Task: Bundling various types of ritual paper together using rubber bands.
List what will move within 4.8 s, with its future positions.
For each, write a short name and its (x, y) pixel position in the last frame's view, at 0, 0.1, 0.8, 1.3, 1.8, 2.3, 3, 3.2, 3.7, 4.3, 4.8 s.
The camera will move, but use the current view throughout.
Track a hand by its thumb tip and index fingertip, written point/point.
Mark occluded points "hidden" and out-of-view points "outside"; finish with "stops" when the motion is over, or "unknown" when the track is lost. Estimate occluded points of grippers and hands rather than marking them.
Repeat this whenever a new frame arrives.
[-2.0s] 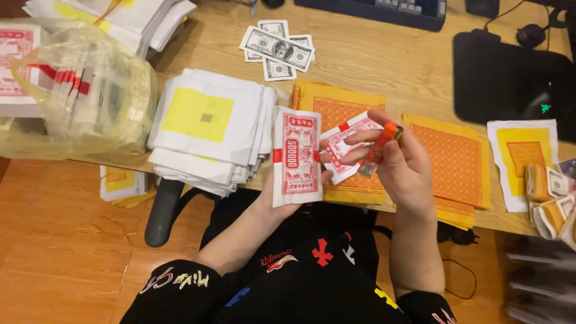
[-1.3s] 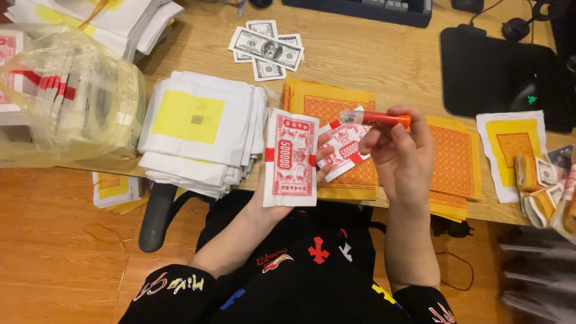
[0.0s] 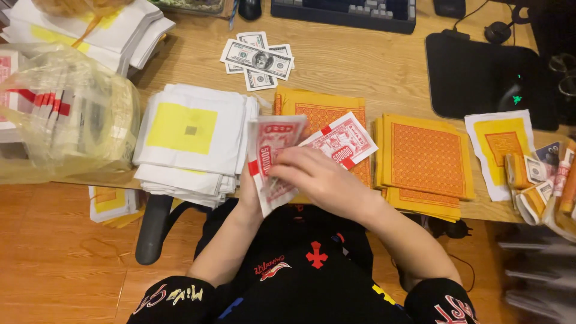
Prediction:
orange lighter: (273, 187) (272, 191) (266, 183) (269, 168) (263, 172) (255, 177) (270, 180) (260, 197) (260, 173) stops
thick banded stack of red 500000 notes: (275, 162) (270, 161) (270, 161) (266, 156) (260, 162) (265, 160) (263, 165) (265, 163) (259, 159) (257, 163) (258, 164)
left hand: (258, 146)/(295, 130) (244, 142)/(287, 126) (225, 153)/(265, 121) (216, 144)/(277, 127) (206, 145)/(255, 109) (229, 149)/(278, 132) (232, 156)/(267, 121) (222, 152)/(260, 120) (219, 166)/(262, 136) (214, 170)/(256, 140) (213, 165)/(255, 124)
right hand: (284, 174)/(273, 166) (278, 183)/(270, 177) (284, 173)/(269, 168) (270, 177)/(271, 164) (259, 191)/(251, 183) (264, 183)/(256, 167) (271, 182)/(271, 166) (270, 195)/(264, 183) (264, 178)/(264, 165) (267, 195)/(261, 186) (262, 184)/(261, 165)

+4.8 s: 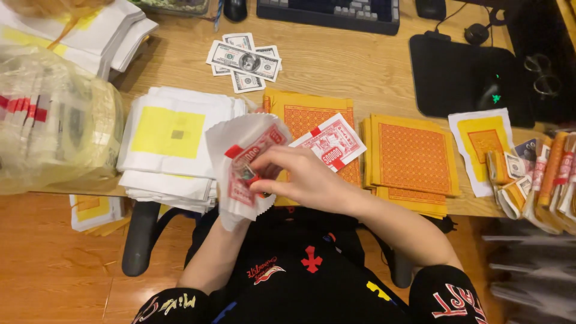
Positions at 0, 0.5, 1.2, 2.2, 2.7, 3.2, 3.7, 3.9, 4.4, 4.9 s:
orange lighter: (250, 177) (250, 178) (250, 180) (249, 183) (254, 169) (258, 156) (262, 150) (262, 161) (257, 167) (247, 172)
thick banded stack of red 500000 notes: (249, 165) (248, 154) (257, 154) (249, 154) (254, 151) (257, 145) hidden hidden hidden hidden
left hand: (202, 167)/(245, 124) (200, 161)/(243, 122) (209, 157)/(253, 126) (207, 162)/(253, 136) (215, 152)/(260, 131) (215, 143)/(258, 129) unknown
right hand: (254, 185)/(252, 166) (258, 178)/(249, 168) (260, 183)/(257, 171) (262, 179)/(256, 176) (254, 178)/(248, 170) (256, 162)/(260, 148) (266, 183)/(258, 174) (271, 191)/(259, 182) (266, 170)/(259, 165) (253, 177)/(249, 167)

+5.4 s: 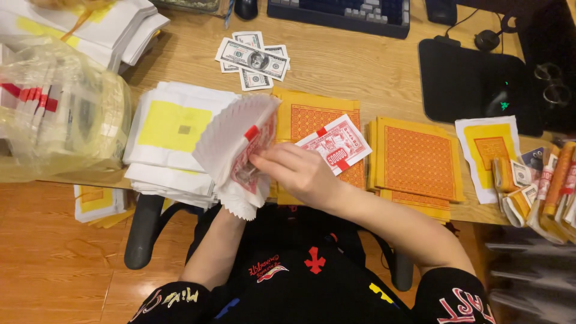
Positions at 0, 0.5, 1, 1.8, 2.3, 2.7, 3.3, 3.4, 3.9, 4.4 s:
orange lighter: (249, 169) (253, 168) (256, 166) (257, 159) (256, 157) (267, 139) (260, 158) (258, 159) (277, 136) hidden
thick banded stack of red 500000 notes: hidden hidden hidden hidden hidden (256, 144) (261, 142) (260, 139) (278, 116) (265, 113)
right hand: (260, 173)/(254, 164) (258, 185)/(260, 177) (260, 173)/(265, 161) (263, 166)/(266, 156) (258, 173)/(265, 158) (262, 173)/(262, 165) (260, 169)/(263, 154) (257, 168)/(259, 153) (276, 142)/(281, 130) (367, 131)/(376, 116)

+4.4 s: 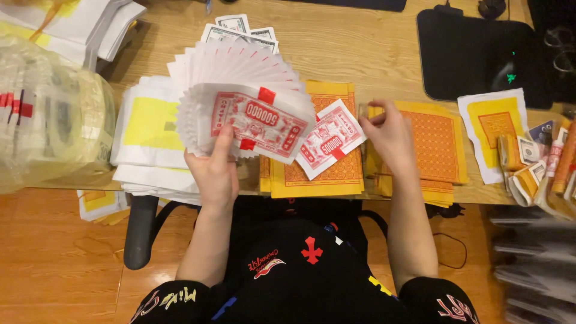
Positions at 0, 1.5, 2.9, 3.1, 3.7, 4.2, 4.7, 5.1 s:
thick banded stack of red 500000 notes: (252, 108) (328, 188) (323, 175) (316, 152) (314, 145) (312, 147) (305, 157) (305, 157)
small sheaf of red 500000 notes: hidden hidden hidden hidden (346, 69) (348, 93) (338, 119) (327, 102)
left hand: (231, 124)/(202, 111) (297, 185)/(297, 167) (296, 174)/(295, 151) (293, 152)/(278, 118) (298, 149)/(302, 139) (311, 127)/(291, 92) (324, 111)/(327, 96) (299, 106)/(299, 91)
right hand: (363, 119)/(372, 102) (360, 141)/(345, 133) (340, 146)/(336, 138) (323, 119)/(322, 116) (362, 73)/(359, 74) (386, 89)/(381, 85) (352, 100)/(358, 87) (347, 104)/(355, 79)

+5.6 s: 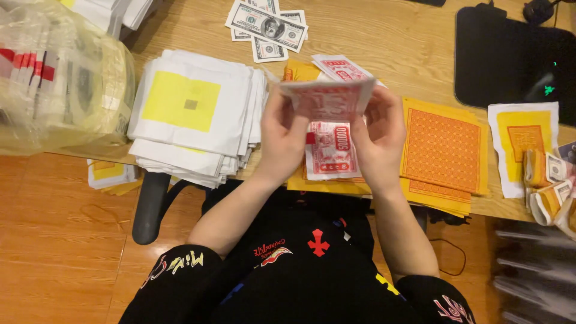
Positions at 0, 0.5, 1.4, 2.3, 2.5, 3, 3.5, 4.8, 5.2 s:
small sheaf of red 500000 notes: (328, 99) (409, 12) (362, 33) stops
loose bunch of red 500000 notes: (342, 69) (342, 69) (371, 69) (347, 132) (350, 130) (338, 117) (317, 118) (327, 175) (325, 173)
left hand: (309, 102)/(310, 86) (296, 114)/(300, 105) (301, 126)/(308, 117) (314, 110)/(305, 83) (317, 112)/(311, 87) (327, 134)/(334, 111) (324, 115)/(314, 131) (327, 174)/(330, 171) (329, 173)/(331, 168)
right hand: (347, 113)/(362, 91) (419, 16)/(417, 19) (403, 79)/(406, 73) (371, 107)/(363, 95) (375, 102)/(369, 88) (384, 100)/(370, 81) (344, 114)/(346, 111) (347, 74)/(342, 77) (360, 85)/(348, 80)

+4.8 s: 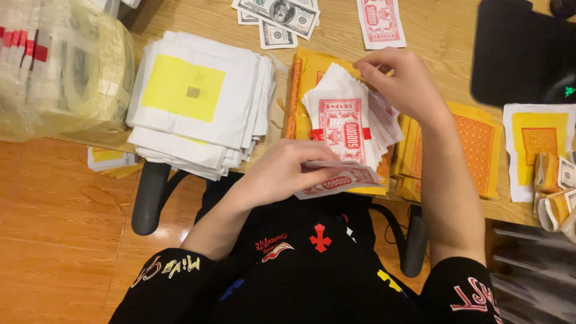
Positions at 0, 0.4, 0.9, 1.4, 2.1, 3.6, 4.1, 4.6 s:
thick banded stack of red 500000 notes: (344, 128) (344, 128) (344, 128) (344, 128) (347, 127) (418, 107) (366, 129) (353, 134)
loose bunch of red 500000 notes: (340, 178) (341, 177) (339, 181) (338, 183) (336, 183) (272, 64) (348, 81) (350, 71)
left hand: (336, 173)/(339, 169) (338, 172)/(340, 166) (338, 170)/(338, 165) (339, 171)/(338, 167) (337, 172)/(337, 168) (266, 61)/(265, 58) (333, 102)/(325, 76) (323, 116)/(329, 99)
right hand: (362, 65)/(356, 68) (375, 78)/(363, 72) (376, 96)/(365, 79) (368, 92)/(365, 76) (351, 115)/(361, 101) (462, 84)/(464, 71) (384, 124)/(383, 97) (372, 112)/(385, 103)

